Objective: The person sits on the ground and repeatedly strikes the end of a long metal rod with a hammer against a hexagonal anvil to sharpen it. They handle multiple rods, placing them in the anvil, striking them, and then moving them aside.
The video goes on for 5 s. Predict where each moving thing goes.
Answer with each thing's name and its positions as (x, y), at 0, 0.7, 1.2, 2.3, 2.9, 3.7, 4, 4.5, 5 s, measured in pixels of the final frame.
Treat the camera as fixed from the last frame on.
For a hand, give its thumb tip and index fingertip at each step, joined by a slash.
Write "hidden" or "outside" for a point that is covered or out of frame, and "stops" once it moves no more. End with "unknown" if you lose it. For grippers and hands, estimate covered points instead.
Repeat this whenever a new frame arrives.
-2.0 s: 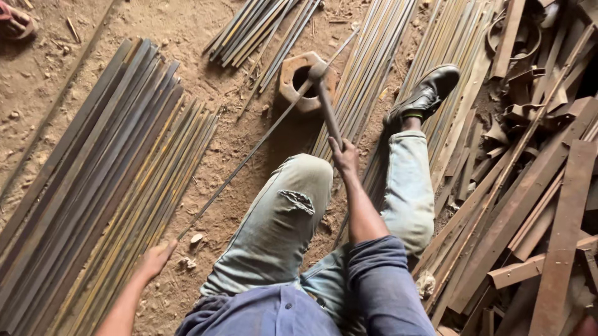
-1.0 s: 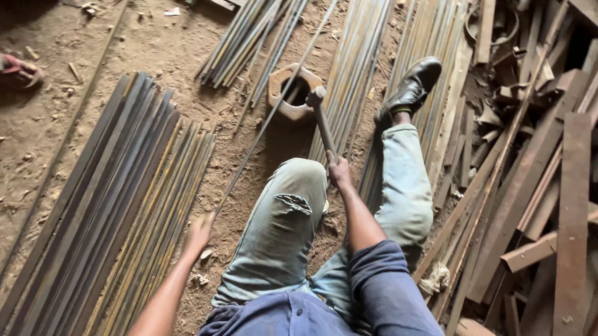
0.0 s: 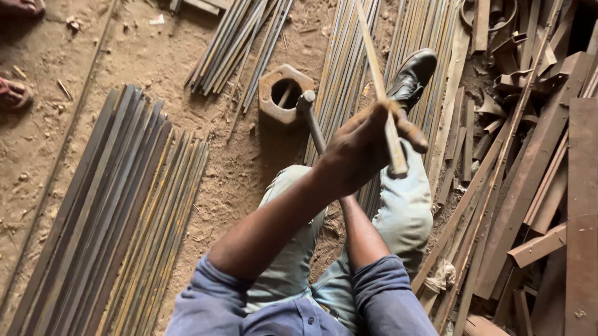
long thin square metal rod: (374, 67) (362, 66) (286, 103) (276, 131) (298, 109) (379, 75) (313, 95) (291, 104) (278, 126)
hammer with long handle: (316, 133) (318, 127) (319, 127) (322, 104) (323, 129) (319, 125) (329, 134) (343, 114) (322, 113)
left hand: (373, 103)/(399, 123) (356, 96)/(382, 109) (256, 190)/(256, 195) (216, 248)/(213, 254) (275, 171)/(276, 182) (372, 85)/(397, 100) (311, 103)/(313, 119) (245, 189)/(245, 194) (215, 231)/(218, 233)
right hand: (324, 162)/(327, 163) (325, 163)/(329, 159) (326, 156)/(327, 165) (329, 135)/(328, 144) (328, 156)/(331, 165) (329, 163)/(334, 164) (331, 158)/(332, 170) (343, 146)/(340, 157) (334, 136)/(334, 144)

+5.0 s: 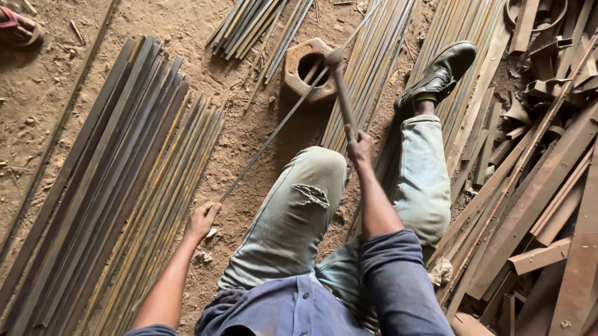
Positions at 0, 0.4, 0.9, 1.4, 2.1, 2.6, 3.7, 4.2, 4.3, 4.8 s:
long thin square metal rod: (295, 107) (281, 124) (294, 98) (327, 67) (468, 40) (446, 44) (305, 97) (309, 87) (321, 82) (424, 52)
hammer with long handle: (344, 100) (375, 67) (340, 117) (340, 118) (346, 120) (335, 116) (378, 73) (343, 119) stops
left hand: (219, 204)/(222, 206) (202, 225)/(200, 223) (226, 193)/(226, 196) (298, 130)/(297, 134) (456, 113)/(477, 129) (442, 102)/(451, 136) (251, 192)/(253, 200) (267, 166)/(269, 177) (287, 157)/(289, 168) (416, 89)/(436, 110)
right hand: (353, 125)/(351, 134) (367, 107)/(358, 115) (343, 142)/(347, 153) (341, 142)/(344, 155) (342, 146)/(341, 155) (342, 148)/(342, 159) (365, 110)/(356, 114) (340, 150)/(347, 153) stops

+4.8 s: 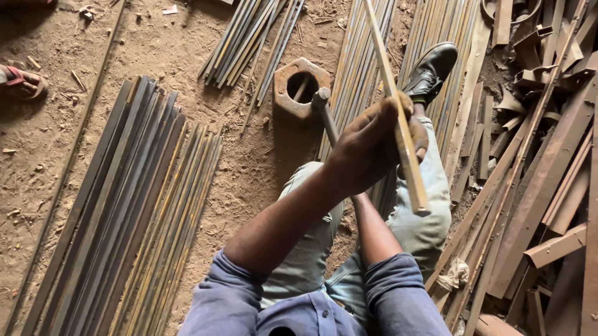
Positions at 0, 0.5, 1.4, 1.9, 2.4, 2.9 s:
long thin square metal rod: (385, 67) (386, 52) (293, 127) (281, 146) (288, 109) (331, 87)
hammer with long handle: (331, 127) (330, 124) (357, 101) (339, 100) (333, 129) (334, 128)
left hand: (383, 103)/(407, 119) (384, 93)/(408, 100) (240, 236)/(242, 239) (218, 273)/(218, 276) (253, 201)/(250, 195) (314, 161)/(324, 151)
right hand: (338, 164)/(344, 160) (338, 164)/(344, 161) (347, 149)/(353, 149) (343, 142)/(346, 133) (337, 165)/(347, 163) (336, 161)/(344, 159)

